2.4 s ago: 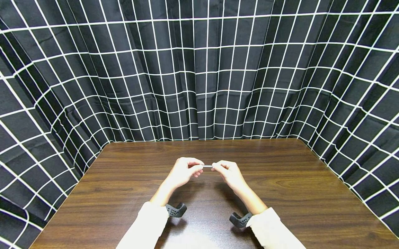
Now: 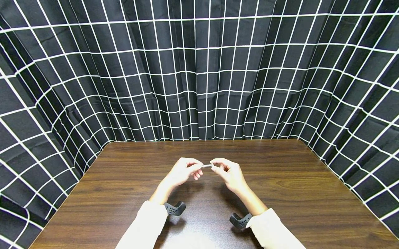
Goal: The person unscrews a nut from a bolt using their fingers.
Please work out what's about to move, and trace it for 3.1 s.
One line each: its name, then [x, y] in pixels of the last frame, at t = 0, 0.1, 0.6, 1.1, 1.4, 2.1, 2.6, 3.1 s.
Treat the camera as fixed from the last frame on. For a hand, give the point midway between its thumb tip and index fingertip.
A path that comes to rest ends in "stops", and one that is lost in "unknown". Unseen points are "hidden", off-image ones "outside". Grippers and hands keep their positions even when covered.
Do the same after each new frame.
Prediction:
silver metal bolt: [206, 166] [206, 166] [207, 167] [206, 167] [206, 170] [201, 178] stops
small metal nut: [213, 165] [213, 165] [214, 167] [214, 165] [214, 169] [218, 178] stops
left hand: [206, 167] [206, 167] [207, 168] [206, 168] [206, 170] [203, 178] [201, 180] [201, 181]
right hand: [216, 166] [216, 166] [217, 169] [217, 167] [217, 171] [221, 180] stops

